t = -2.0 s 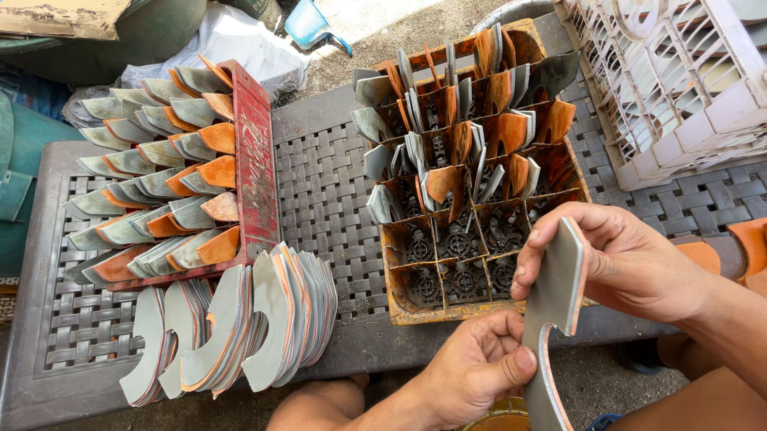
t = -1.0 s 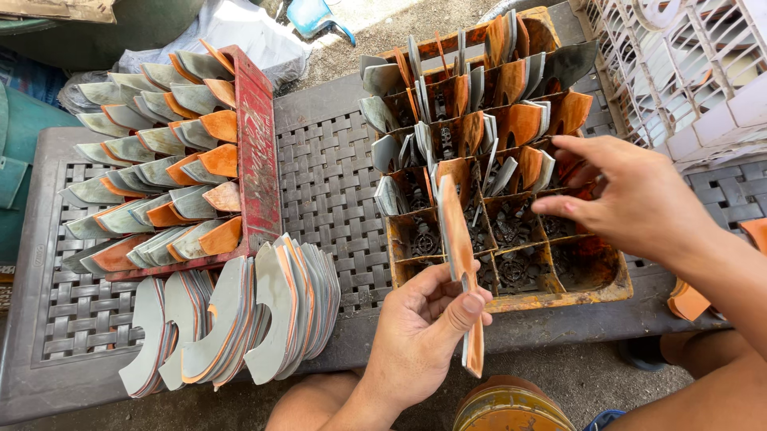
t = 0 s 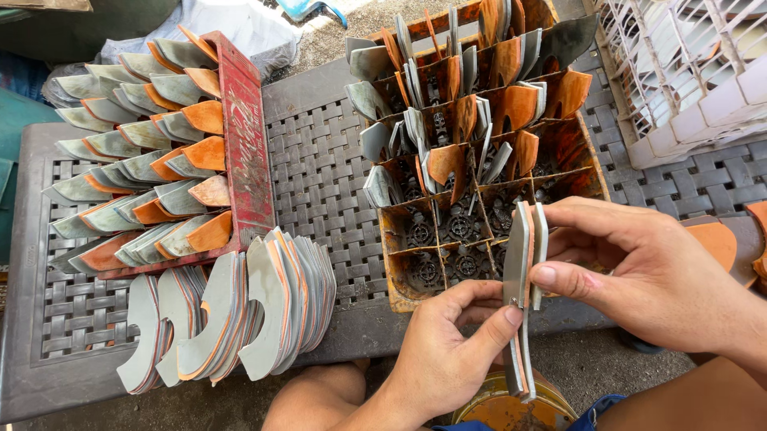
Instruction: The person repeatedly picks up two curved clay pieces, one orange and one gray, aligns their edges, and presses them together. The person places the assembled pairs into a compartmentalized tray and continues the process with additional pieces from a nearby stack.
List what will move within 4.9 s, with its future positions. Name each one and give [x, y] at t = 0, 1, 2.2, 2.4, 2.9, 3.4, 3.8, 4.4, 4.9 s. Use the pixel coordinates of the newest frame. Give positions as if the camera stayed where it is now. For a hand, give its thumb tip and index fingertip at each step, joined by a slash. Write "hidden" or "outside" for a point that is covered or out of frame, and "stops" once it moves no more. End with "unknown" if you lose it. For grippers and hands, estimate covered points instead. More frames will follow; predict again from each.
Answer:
gray and orange curved pair: [518, 297] [520, 310] [527, 304] [515, 302] [519, 307] [557, 311] [573, 329] [542, 310] [536, 305]
gray curved piece: [537, 287] [527, 311] [528, 307] [515, 305] [524, 310] [567, 317] [589, 334] [551, 314] [538, 312]
left hand: [515, 315]/[520, 297] [525, 322]/[526, 309] [530, 343]/[535, 315] [539, 341]/[536, 316] [535, 337]/[539, 312] [563, 353]/[563, 331] [579, 377]/[577, 360] [567, 343]/[571, 357] [550, 313]/[559, 325]
right hand: [545, 277]/[521, 228] [531, 319]/[510, 184] [528, 310]/[513, 210] [534, 316]/[513, 192] [513, 295]/[498, 256] [585, 173]/[543, 253] [595, 170]/[571, 269] [613, 158]/[548, 245] [616, 149]/[550, 238]

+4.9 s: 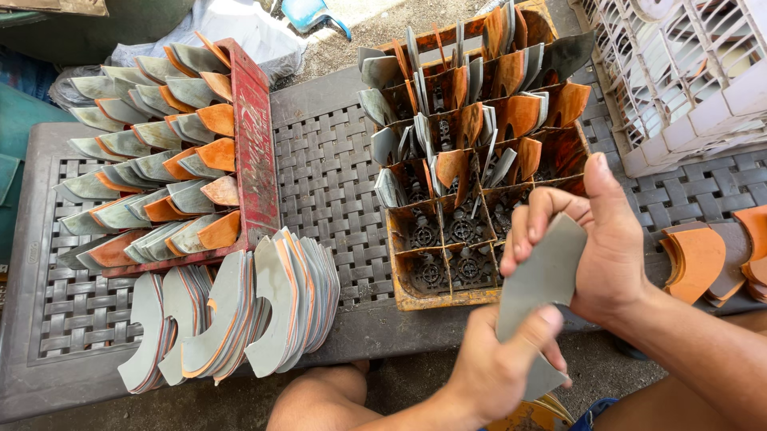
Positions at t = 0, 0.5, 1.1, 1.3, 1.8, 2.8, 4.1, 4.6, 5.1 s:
gray and orange curved pair: [533, 302] [513, 302] [564, 234] [553, 230] [550, 257] [535, 256] hidden hidden hidden
gray curved piece: [537, 302] [521, 304] [566, 236] [555, 233] [557, 264] [535, 256] hidden hidden hidden
orange curved piece: [529, 159] [529, 159] [529, 159] [529, 159] [529, 159] [529, 159] [530, 156] [525, 171] [553, 118]
left hand: [547, 309]/[556, 322] [501, 290]/[530, 327] [468, 274]/[480, 257] [486, 285]/[466, 229] [520, 337]/[512, 284] [514, 307]/[525, 293] [507, 328]/[490, 308] [489, 326]/[467, 315] [482, 332]/[459, 316]
right hand: [608, 155]/[546, 237] [550, 253]/[522, 232] [629, 188]/[604, 177] [607, 182]/[579, 153] [592, 192]/[571, 189] [561, 206]/[556, 208] [533, 180]/[527, 133] [543, 186]/[528, 149] [548, 190]/[547, 156]

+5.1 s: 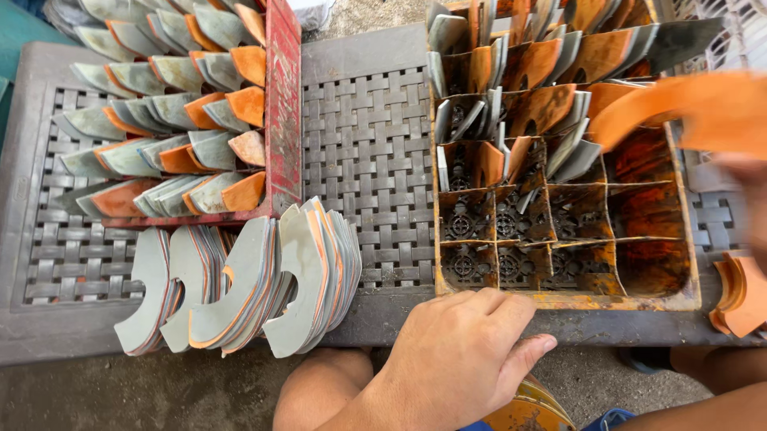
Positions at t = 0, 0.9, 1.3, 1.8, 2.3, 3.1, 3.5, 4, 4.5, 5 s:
orange curved piece: [689, 108] [581, 275] [598, 276] [626, 152] outside [625, 293] [617, 305] [619, 313] [633, 311] [614, 307]
gray curved piece: [578, 162] [578, 162] [578, 162] [590, 168] [636, 275] [578, 292] [583, 300] [588, 306] [602, 306] [588, 303]
left hand: [551, 345]/[521, 322] [549, 299]/[529, 258] [578, 305]/[548, 261] [591, 319]/[569, 294] [602, 322]/[573, 240] [589, 310]/[575, 272] [592, 318]/[582, 282] [597, 326]/[588, 289] [599, 339]/[586, 289] [594, 328]/[578, 289]
right hand: [637, 192]/[647, 152] [608, 289]/[603, 196] [591, 289]/[573, 225] [566, 183]/[620, 126] [675, 313]/[678, 237] [628, 254]/[598, 207] [614, 259]/[581, 217] [609, 273]/[580, 205] [610, 310]/[626, 178] [605, 259]/[576, 200]

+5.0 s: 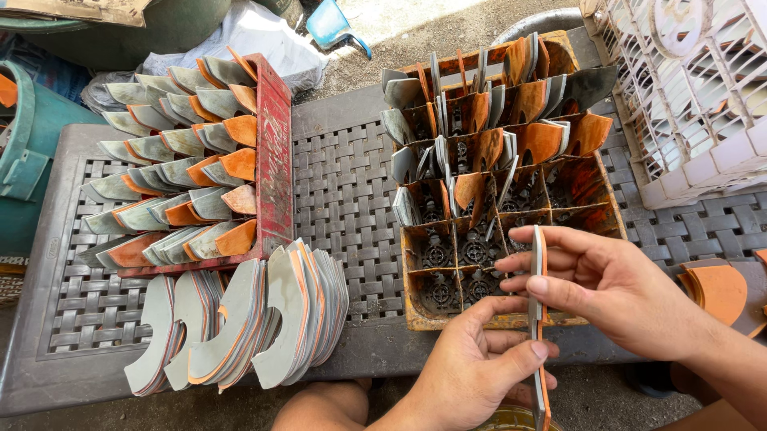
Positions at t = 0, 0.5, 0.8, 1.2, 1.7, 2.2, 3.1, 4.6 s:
orange curved piece: [543, 323] [553, 320] [541, 316] [545, 315] [551, 314] [561, 328] [563, 320] [525, 317]
gray curved piece: [536, 323] [545, 320] [534, 316] [539, 315] [542, 314] [554, 327] [553, 316] [516, 311]
left hand: [536, 346]/[532, 312] [551, 359]/[554, 334] [542, 346]/[547, 328] [545, 347]/[547, 325] [548, 343]/[538, 321] [553, 366]/[562, 354] [545, 349]/[573, 361] [537, 343]/[545, 326]
right hand: [537, 281]/[514, 231] [550, 271]/[528, 212] [541, 321]/[525, 218] [559, 325]/[538, 215] [547, 264]/[522, 252] [571, 267]/[538, 266] [569, 262]/[551, 273] [535, 332]/[517, 303]

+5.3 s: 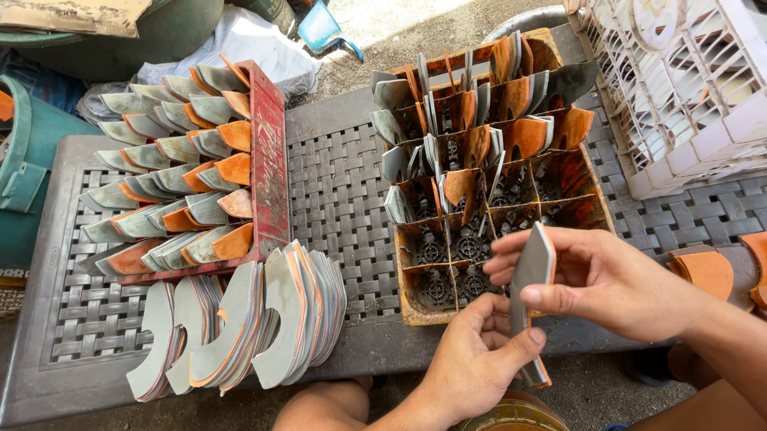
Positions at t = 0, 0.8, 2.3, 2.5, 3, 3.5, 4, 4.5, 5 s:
orange curved piece: [535, 311] [499, 287] [523, 296] [532, 297] [533, 301] [538, 319] [552, 315] [558, 324] [548, 309]
gray curved piece: [526, 302] [499, 280] [518, 295] [526, 297] [527, 301] [532, 319] [545, 315] [549, 322] [540, 309]
gray curved piece: [497, 176] [497, 176] [533, 296] [538, 297] [540, 301] [544, 319] [558, 315] [565, 324] [555, 309]
left hand: [539, 332]/[527, 318] [494, 302]/[474, 278] [528, 308]/[527, 284] [531, 307]/[530, 284] [533, 311]/[531, 288] [537, 321]/[538, 308] [551, 346]/[555, 324] [560, 348]/[550, 325] [552, 341]/[542, 316]
right hand: [531, 295]/[504, 254] [532, 278]/[502, 240] [542, 285]/[523, 241] [543, 280]/[528, 236] [545, 278]/[532, 236] [546, 322]/[523, 207] [557, 321]/[544, 211] [573, 337]/[537, 217] [558, 259]/[526, 244]

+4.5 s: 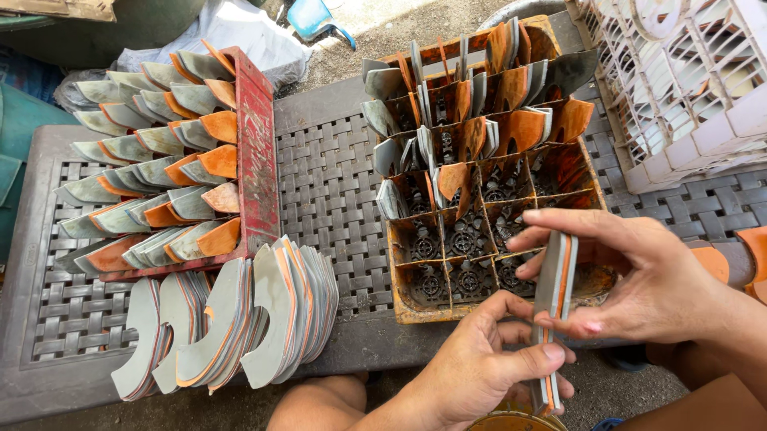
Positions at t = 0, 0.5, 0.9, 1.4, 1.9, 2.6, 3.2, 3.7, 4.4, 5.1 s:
orange curved piece: [555, 321] [544, 305] [543, 302] [559, 315] [563, 307] [593, 330] [606, 345] [579, 351] [534, 342] [521, 341]
gray curved piece: [545, 318] [536, 305] [537, 302] [552, 315] [555, 306] [578, 326] [590, 341] [568, 351] [530, 342] [516, 338]
gray curved piece: [562, 321] [552, 305] [550, 302] [566, 315] [570, 307] [604, 330] [618, 346] [588, 352] [542, 342] [532, 341]
left hand: [557, 345]/[545, 321] [549, 338]/[538, 312] [550, 334]/[541, 316] [558, 350]/[565, 337] [555, 344]/[564, 328] [578, 363]/[584, 372] [591, 386]/[596, 389] [528, 320]/[573, 382] [516, 317]/[547, 380] [500, 352]/[520, 367]
right hand: [570, 335]/[535, 211] [556, 255]/[522, 239] [550, 275]/[518, 203] [553, 317]/[542, 241] [585, 310]/[559, 226] [641, 154]/[603, 249] [670, 185]/[613, 282] [636, 225]/[585, 301] [541, 230]/[524, 286] [547, 320]/[525, 302]

